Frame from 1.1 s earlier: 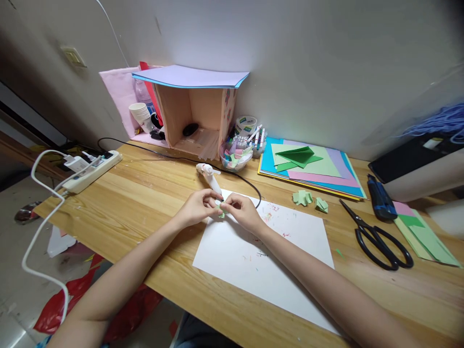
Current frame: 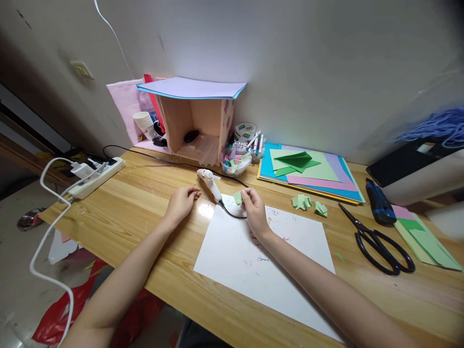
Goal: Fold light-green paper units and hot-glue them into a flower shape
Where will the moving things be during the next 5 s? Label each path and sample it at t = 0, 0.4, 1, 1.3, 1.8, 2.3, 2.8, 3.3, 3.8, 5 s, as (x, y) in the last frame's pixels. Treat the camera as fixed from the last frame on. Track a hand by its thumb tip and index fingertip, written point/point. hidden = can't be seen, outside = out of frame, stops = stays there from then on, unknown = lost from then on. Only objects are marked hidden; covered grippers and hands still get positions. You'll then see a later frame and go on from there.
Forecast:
white hot glue gun: (210, 183) (210, 183) (210, 183) (210, 183) (210, 183) (210, 183) (210, 183) (215, 179) (217, 190) (218, 190)
folded light-green paper unit: (238, 198) (246, 193) (289, 194) (279, 191) stops
folded light-green paper unit: (306, 201) (306, 201) (308, 200) (308, 199) (310, 198) (256, 205) (190, 193) (184, 192) (192, 197) (191, 197)
left hand: (199, 192)/(202, 192) (205, 197)/(202, 192) (248, 217)/(249, 217) (273, 223)/(274, 226) (268, 220)/(268, 224) (254, 213)/(254, 201) (188, 186)/(189, 186) (183, 187)/(183, 188) (192, 192)/(190, 192) (192, 191)/(190, 192)
right hand: (244, 191)/(241, 197) (253, 186)/(248, 188) (299, 195)/(291, 191) (307, 194)/(296, 186) (303, 201)/(295, 197) (259, 209)/(256, 201) (225, 193)/(228, 189) (211, 188)/(210, 191) (215, 200)/(214, 203) (215, 201)/(214, 204)

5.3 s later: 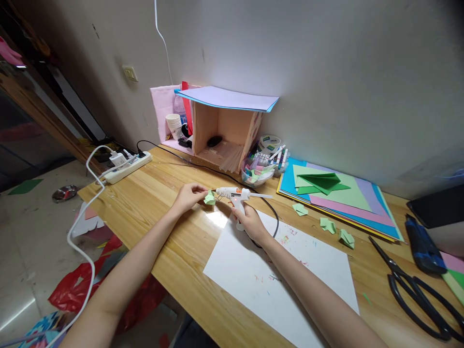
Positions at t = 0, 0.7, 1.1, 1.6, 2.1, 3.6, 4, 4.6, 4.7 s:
white hot glue gun: (237, 197) (238, 196) (239, 194) (229, 186) stops
folded light-green paper unit: (210, 198) (209, 197) (208, 195) (212, 195) (221, 202) (224, 208) (224, 208) (225, 213) (225, 212)
left hand: (210, 193)/(208, 193) (210, 192)/(207, 192) (209, 190)/(206, 190) (212, 192)/(209, 192) (220, 198)/(217, 197) (225, 205)/(223, 206) (224, 206)/(221, 207) (227, 210)/(226, 212) (227, 208)/(225, 210)
right hand: (232, 207)/(230, 208) (233, 206)/(231, 209) (235, 201)/(232, 202) (230, 199)/(233, 189) (224, 213)/(232, 212) (227, 211)/(229, 214) (227, 211)/(229, 212) (229, 209)/(230, 213) (230, 209)/(230, 213)

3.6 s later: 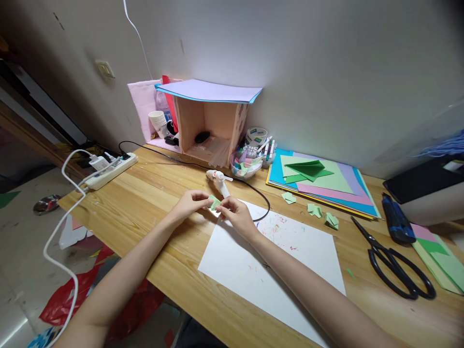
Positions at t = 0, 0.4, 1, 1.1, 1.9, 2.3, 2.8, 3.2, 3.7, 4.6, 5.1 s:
folded light-green paper unit: (215, 204) (215, 205) (216, 209) (216, 208) (216, 208) (215, 209) (214, 208) (215, 208) (214, 208) (208, 198) (205, 195)
left hand: (215, 201)/(213, 203) (215, 203)/(212, 204) (218, 206)/(217, 208) (217, 204)/(216, 206) (217, 206)/(215, 202) (217, 206)/(216, 203) (214, 205)/(214, 201) (217, 206)/(216, 203) (216, 204)/(215, 203) (209, 195)/(207, 192) (206, 193)/(205, 188)

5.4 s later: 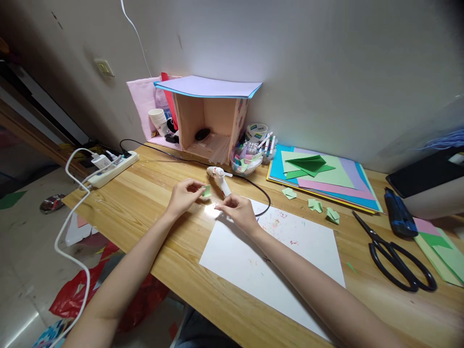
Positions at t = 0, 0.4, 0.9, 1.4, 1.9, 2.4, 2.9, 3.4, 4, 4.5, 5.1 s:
white hot glue gun: (219, 177) (219, 177) (219, 177) (221, 178) (231, 190) (230, 192) (229, 192) (230, 192) (230, 192) (230, 191) (227, 179)
folded light-green paper unit: (206, 192) (206, 189) (202, 187) (201, 182) stops
left hand: (207, 189)/(205, 187) (204, 187)/(202, 186) (201, 185)/(199, 185) (198, 182)/(194, 187) (197, 182)/(193, 186) (199, 183)/(195, 187) (199, 182)/(195, 187) (198, 183)/(195, 187) (199, 184)/(195, 187) (199, 184)/(196, 188) (198, 182)/(195, 184)
right hand: (216, 207)/(223, 209) (248, 175)/(242, 173) (244, 157)/(242, 159) (220, 191)/(218, 188) (229, 204)/(225, 199) (228, 205)/(224, 199) (228, 206)/(223, 199) (228, 206)/(223, 200) (228, 206)/(223, 198) (228, 204)/(224, 198) (226, 193)/(224, 189)

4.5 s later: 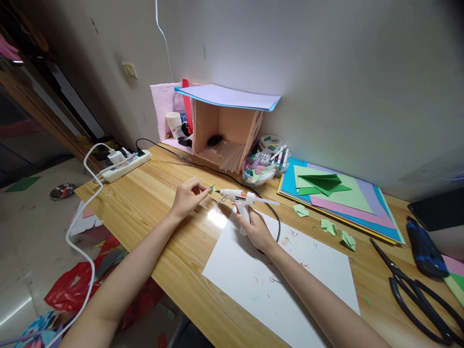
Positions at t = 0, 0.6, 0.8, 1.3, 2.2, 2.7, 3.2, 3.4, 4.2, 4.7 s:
white hot glue gun: (241, 200) (238, 188) (231, 184) stops
folded light-green paper unit: (212, 189) (210, 188) (208, 185) (213, 190) (221, 202) stops
left hand: (210, 190)/(206, 193) (209, 187)/(205, 189) (207, 185)/(203, 185) (212, 191)/(211, 193) (219, 204)/(218, 205) (219, 205)/(216, 207) (219, 207)/(216, 208) stops
right hand: (238, 214)/(233, 206) (236, 201)/(233, 197) (230, 196)/(228, 193) (235, 201)/(230, 200) (225, 205)/(222, 210) stops

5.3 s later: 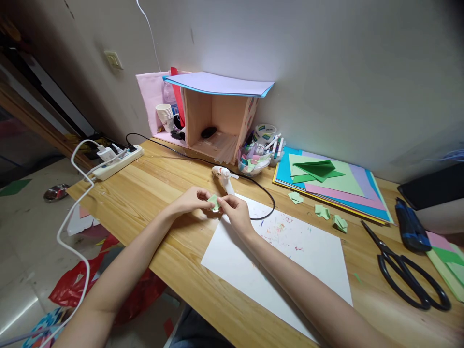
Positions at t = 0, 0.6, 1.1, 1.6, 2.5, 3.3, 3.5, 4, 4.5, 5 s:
folded light-green paper unit: (214, 202) (215, 203) (215, 200) (218, 195) (216, 194) (256, 215) (285, 206) (296, 203) (292, 205) (292, 205)
folded light-green paper unit: (322, 212) (322, 212) (322, 212) (322, 212) (322, 212) (322, 212) (322, 212) (323, 210) (239, 207) (200, 189)
left hand: (217, 206)/(213, 207) (215, 206)/(212, 206) (215, 202)/(211, 204) (217, 201)/(216, 196) (214, 194)/(217, 196) (264, 211)/(254, 220) (293, 202)/(283, 213) (308, 202)/(304, 200) (245, 203)/(239, 203) (198, 186)/(196, 189)
right hand: (218, 199)/(216, 205) (223, 196)/(217, 204) (219, 199)/(218, 203) (218, 198)/(218, 204) (227, 200)/(221, 196) (289, 212)/(280, 204) (332, 206)/(325, 200) (329, 204)/(322, 200) (265, 197)/(259, 195) (221, 188)/(220, 186)

